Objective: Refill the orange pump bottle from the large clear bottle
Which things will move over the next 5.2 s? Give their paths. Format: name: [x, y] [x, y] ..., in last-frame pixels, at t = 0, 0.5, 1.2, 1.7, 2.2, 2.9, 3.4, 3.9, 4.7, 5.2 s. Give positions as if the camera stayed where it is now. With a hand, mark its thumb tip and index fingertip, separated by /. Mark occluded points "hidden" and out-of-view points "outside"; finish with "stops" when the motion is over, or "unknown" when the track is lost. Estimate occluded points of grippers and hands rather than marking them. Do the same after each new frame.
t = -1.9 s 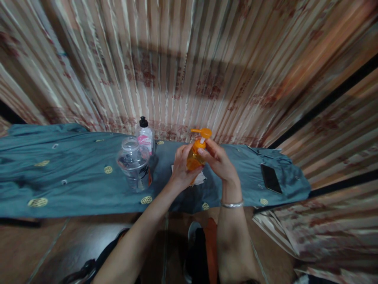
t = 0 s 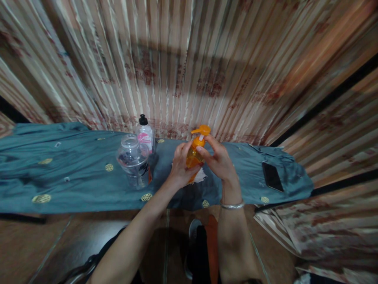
right hand: [196, 147]/[195, 140] [196, 145]/[194, 141] [192, 142]/[197, 137] [195, 144]/[197, 140] [195, 145]/[196, 141] [189, 144]/[199, 135] stops

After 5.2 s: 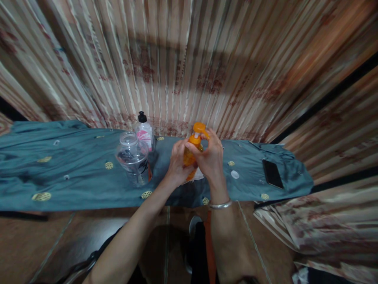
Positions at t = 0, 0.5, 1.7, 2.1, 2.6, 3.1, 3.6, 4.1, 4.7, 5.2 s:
orange pump bottle: [190, 159] [189, 159] [188, 158] [184, 157] [177, 158] [177, 156] [183, 157] [183, 158] [183, 156] [178, 156]
orange pump head: [198, 131] [198, 131] [188, 133] [179, 131] [175, 128] [176, 128] [184, 129] [185, 131] [189, 129] [185, 130]
white tissue: [198, 174] [198, 174] [198, 174] [195, 174] [198, 168] [193, 165] [198, 155] [198, 149] [199, 145] [192, 144]
left hand: [197, 161]/[191, 140] [197, 161]/[191, 140] [195, 160]/[182, 140] [191, 157]/[176, 140] [185, 156]/[171, 141] [185, 156]/[171, 140] [191, 158]/[177, 138] [190, 160]/[174, 137] [189, 162]/[172, 138] [185, 161]/[173, 143]
right hand: [188, 142]/[199, 132] [187, 142]/[198, 131] [205, 153]/[208, 147] [198, 165]/[197, 163] [204, 163]/[204, 160] [194, 172]/[192, 167] [191, 155]/[187, 153] [194, 154]/[186, 151] [195, 158]/[191, 146] [189, 159]/[190, 142]

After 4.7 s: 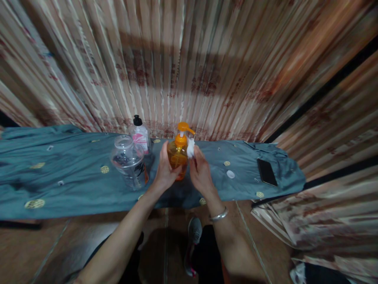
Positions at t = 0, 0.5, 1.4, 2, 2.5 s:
orange pump head: [183, 131] [180, 132] [189, 132] [192, 130] [172, 136]
white tissue: [191, 148] [183, 147] [194, 149] [196, 150] [192, 155]
left hand: [184, 164]/[167, 140] [180, 163]/[169, 145] [179, 173]/[174, 155] [188, 168]/[180, 148] [186, 167]/[171, 152]
right hand: [190, 159]/[186, 148] [184, 161]/[184, 144] [183, 161]/[192, 146] [195, 160]/[196, 146] [191, 160]/[187, 156]

